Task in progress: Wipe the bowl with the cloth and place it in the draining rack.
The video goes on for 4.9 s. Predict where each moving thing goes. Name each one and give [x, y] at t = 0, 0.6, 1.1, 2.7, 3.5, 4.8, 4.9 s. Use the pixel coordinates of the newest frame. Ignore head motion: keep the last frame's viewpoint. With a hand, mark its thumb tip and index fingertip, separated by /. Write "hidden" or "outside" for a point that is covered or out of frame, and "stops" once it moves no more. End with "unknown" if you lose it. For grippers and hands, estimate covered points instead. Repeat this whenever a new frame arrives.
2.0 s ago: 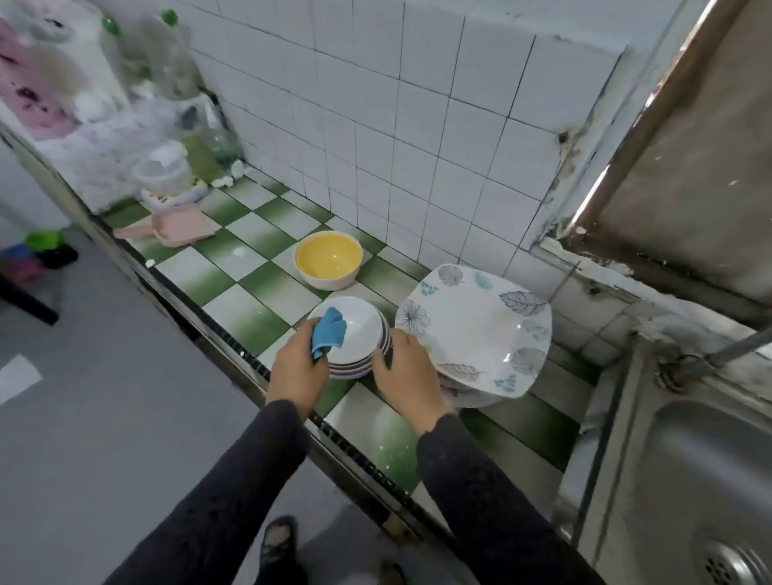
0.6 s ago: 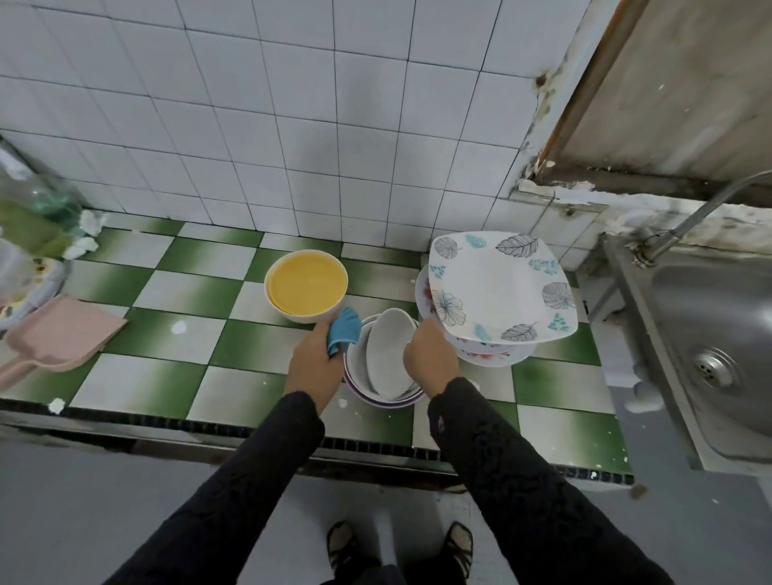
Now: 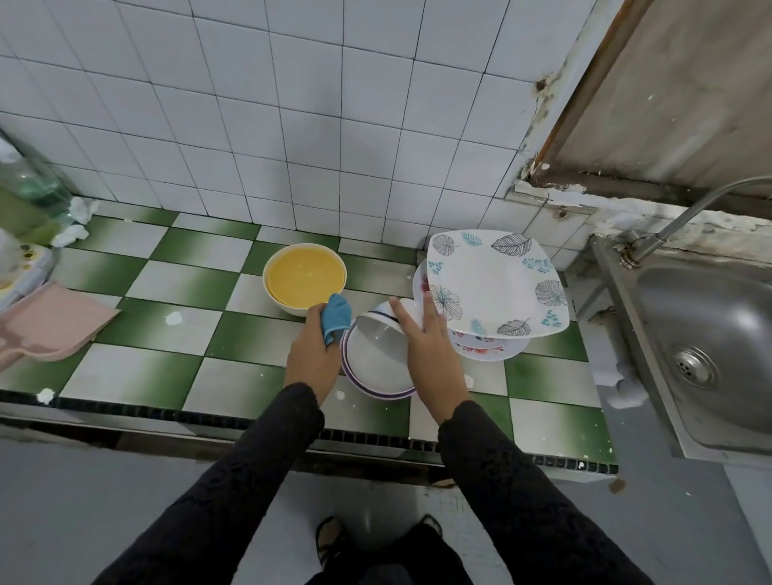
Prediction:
blue cloth: [335, 316] [395, 317] [457, 284] [469, 254] [441, 293] [449, 259] [439, 236]
white bowl with dark blue stripe: [392, 329] [410, 304] [449, 255] [443, 269] [448, 279] [461, 279] [459, 280]
left hand: [341, 328]/[329, 305] [399, 337]/[401, 303] [472, 293]/[477, 282] [478, 264]/[464, 236] [458, 300]/[460, 278] [442, 228]/[452, 241] [426, 215]/[432, 220]
right hand: [426, 345]/[396, 294] [429, 320]/[438, 284] [500, 244]/[447, 260] [484, 268]/[458, 264] [482, 271]/[440, 277] [497, 269]/[456, 267] [496, 268]/[454, 270]

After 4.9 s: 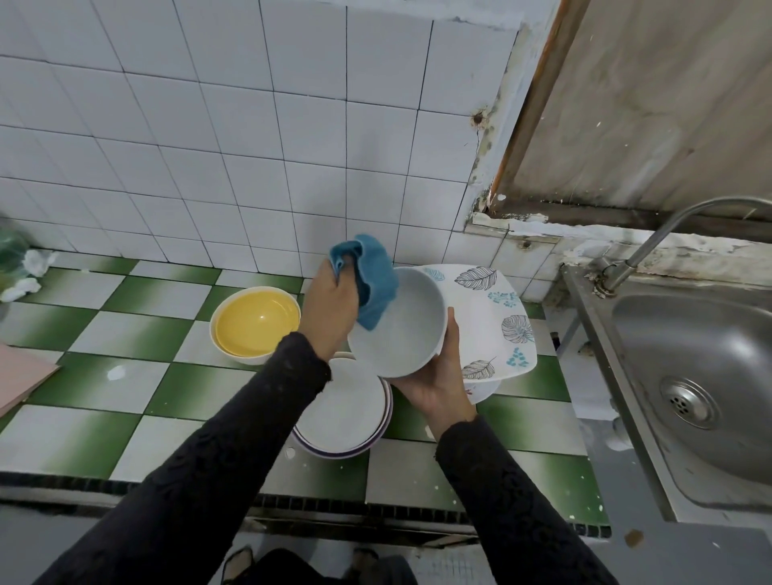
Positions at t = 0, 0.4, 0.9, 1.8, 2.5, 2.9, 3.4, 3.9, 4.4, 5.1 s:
blue cloth: [369, 276] [400, 329] [397, 327] [392, 277] [386, 267] [335, 287] [393, 281] [382, 262] [358, 292] [358, 238]
white bowl with dark blue stripe: [397, 322] [387, 321] [405, 305] [403, 296] [398, 315] [391, 285] [397, 302] [393, 323] [410, 290] [397, 300]
left hand: [351, 255]/[362, 259] [410, 348]/[420, 325] [406, 348]/[405, 319] [394, 287]/[397, 252] [394, 270]/[400, 248] [346, 287]/[347, 278] [393, 293]/[397, 263] [388, 262]/[393, 267] [374, 295]/[357, 276] [370, 250]/[368, 228]
right hand: [438, 307]/[400, 309] [430, 311]/[396, 311] [448, 286]/[399, 301] [412, 275]/[390, 275] [416, 269]/[398, 289] [429, 273]/[423, 267] [418, 278]/[395, 272] [420, 285]/[402, 296] [447, 295]/[437, 280] [448, 278]/[407, 289]

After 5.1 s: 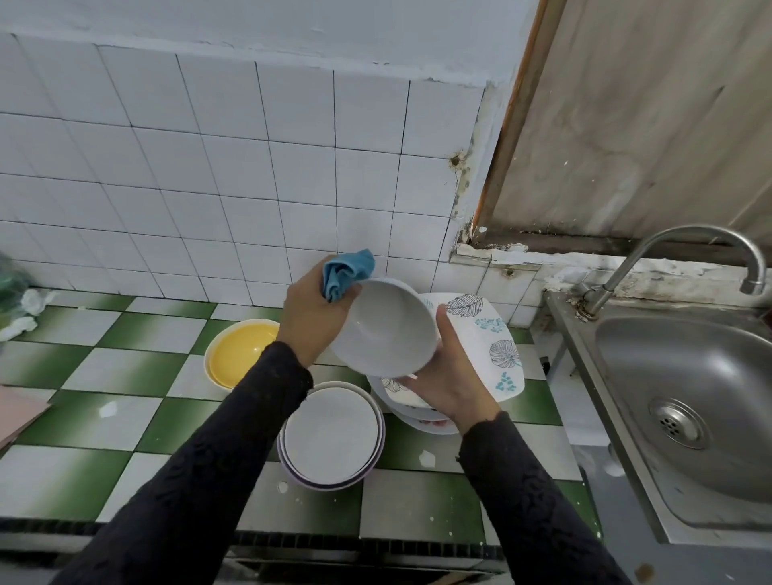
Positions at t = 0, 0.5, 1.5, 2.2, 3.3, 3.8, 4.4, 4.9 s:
blue cloth: [346, 271] [358, 319] [354, 358] [531, 419] outside outside outside outside
white bowl with dark blue stripe: [385, 328] [385, 333] [406, 366] [604, 536] outside outside outside outside
left hand: [358, 282]/[355, 262] [361, 346]/[370, 292] [359, 344]/[374, 346] [538, 446]/[541, 417] outside outside outside outside
right hand: [431, 307]/[394, 318] [419, 314]/[366, 327] [433, 355]/[391, 352] [689, 572]/[662, 541] outside outside outside outside

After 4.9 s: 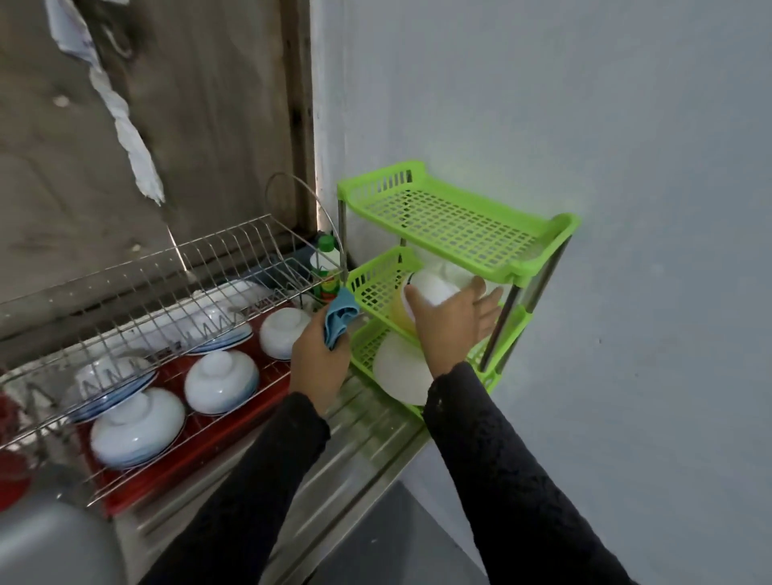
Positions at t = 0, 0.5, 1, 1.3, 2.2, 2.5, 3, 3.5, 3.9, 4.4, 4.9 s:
blue cloth: [339, 316] [309, 340] [175, 451] outside hidden hidden hidden hidden hidden hidden hidden
left hand: [344, 333]/[342, 306] [316, 356]/[312, 326] [188, 469]/[169, 435] outside unknown
right hand: [408, 283]/[482, 283] [364, 333]/[381, 299] [228, 453]/[246, 397] outside/[44, 553] unknown

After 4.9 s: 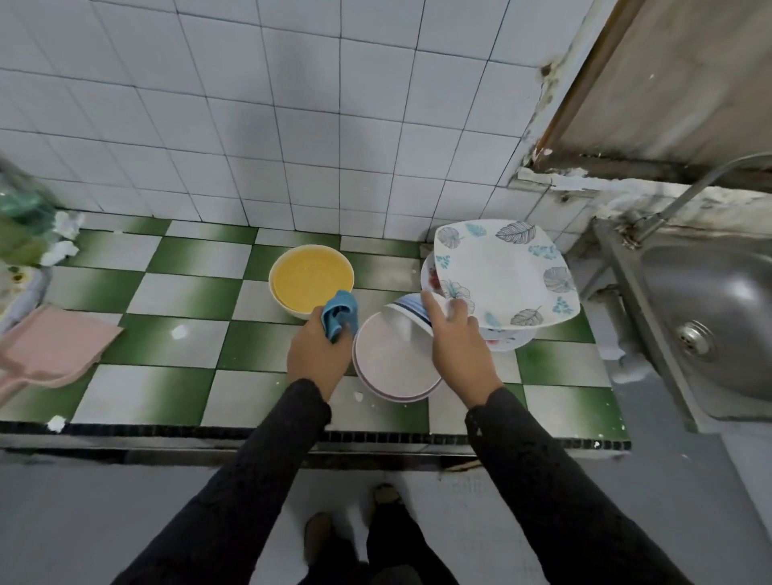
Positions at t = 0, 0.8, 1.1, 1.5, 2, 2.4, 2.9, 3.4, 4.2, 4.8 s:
blue cloth: [339, 314] [417, 297] [450, 289] [408, 274] [430, 298] [427, 287] [426, 244] [398, 258] [403, 237] [422, 307]
white bowl with dark blue stripe: [408, 326] [427, 282] [419, 268] [419, 276] [418, 271] [426, 262] [395, 264] [412, 275] [408, 287] [411, 283]
left hand: [345, 324]/[340, 315] [423, 318]/[427, 286] [464, 302]/[471, 290] [413, 298]/[416, 253] [436, 310]/[438, 300] [436, 299]/[432, 294] [454, 268]/[465, 272] [400, 280]/[416, 234] [394, 242]/[393, 218] [411, 308]/[426, 286]
right hand: [458, 336]/[430, 289] [460, 272]/[455, 262] [475, 251]/[443, 267] [463, 265]/[439, 263] [470, 252]/[436, 261] [475, 250]/[450, 251] [440, 241]/[414, 247] [455, 249]/[432, 249] [455, 262]/[430, 263] [462, 261]/[441, 258]

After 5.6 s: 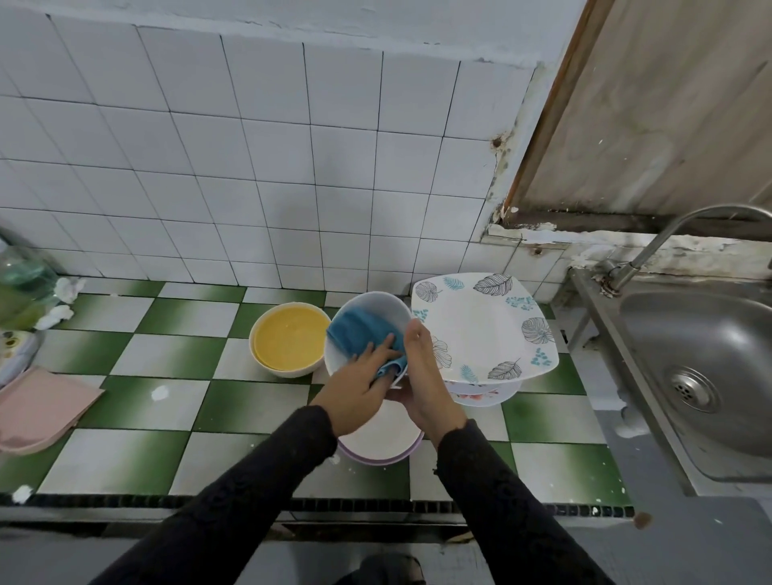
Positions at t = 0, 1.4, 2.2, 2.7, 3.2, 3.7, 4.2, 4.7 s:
blue cloth: [365, 337] [388, 354] [377, 335] [321, 330] [380, 295] [330, 304] [384, 304] [368, 288]
white bowl with dark blue stripe: [372, 339] [377, 347] [385, 333] [382, 330] [379, 341] [380, 321] [383, 322] [377, 348]
left hand: [395, 368]/[405, 343] [376, 344]/[377, 321] [394, 357]/[388, 332] [334, 313]/[341, 311] [387, 311]/[387, 278] [336, 300]/[352, 293] [392, 329]/[389, 289] [367, 294]/[380, 284]
right hand: [410, 319]/[400, 314] [417, 321]/[405, 322] [445, 307]/[408, 322] [425, 330]/[411, 320] [392, 317]/[374, 314] [420, 297]/[404, 298] [408, 303]/[401, 303] [397, 311]/[388, 327]

